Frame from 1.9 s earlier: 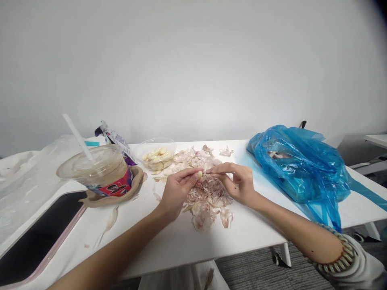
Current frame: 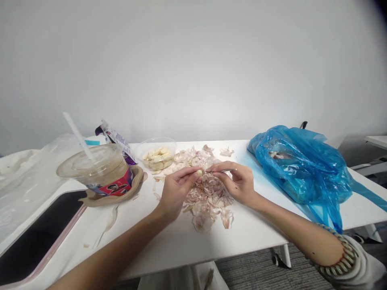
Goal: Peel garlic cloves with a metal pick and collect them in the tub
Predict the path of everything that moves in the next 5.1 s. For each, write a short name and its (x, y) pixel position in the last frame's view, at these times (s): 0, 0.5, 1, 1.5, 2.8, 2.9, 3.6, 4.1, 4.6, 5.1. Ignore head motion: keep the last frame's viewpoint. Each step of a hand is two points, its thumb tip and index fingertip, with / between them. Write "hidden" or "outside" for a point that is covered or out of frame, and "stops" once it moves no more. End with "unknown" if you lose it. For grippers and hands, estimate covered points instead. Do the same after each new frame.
pale garlic clove: (200, 172) (200, 172) (200, 172) (200, 172) (195, 170) (195, 170) (193, 169) (191, 167) (195, 168) (195, 170)
thin metal pick: (216, 172) (216, 171) (217, 172) (216, 173) (213, 182) (213, 182) (212, 183) (212, 181) (214, 175) (214, 175)
left hand: (201, 175)/(200, 169) (201, 175)/(201, 169) (201, 175)/(200, 169) (201, 176)/(200, 170) (196, 171)/(196, 165) (195, 171)/(195, 165) (194, 170)/(193, 165) (191, 168)/(192, 164) (194, 169)/(193, 163) (194, 170)/(195, 163)
right hand: (217, 174)/(213, 173) (217, 174)/(214, 173) (218, 174)/(213, 175) (219, 175)/(213, 175) (216, 181)/(205, 183) (216, 181)/(205, 183) (214, 183)/(203, 188) (214, 181)/(203, 183) (215, 177)/(207, 176) (212, 178)/(210, 174)

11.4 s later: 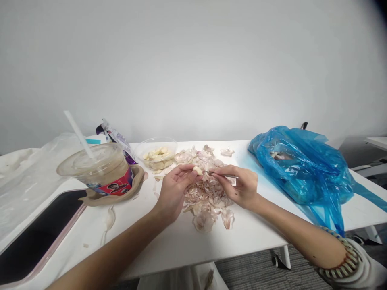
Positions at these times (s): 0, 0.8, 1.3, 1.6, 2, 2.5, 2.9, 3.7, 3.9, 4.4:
left hand: (198, 172)/(194, 168) (198, 173)/(194, 168) (199, 173)/(195, 168) (199, 173)/(195, 169) (200, 173)/(198, 167) (200, 174)/(201, 167) (200, 174)/(201, 166) (202, 174)/(204, 167) stops

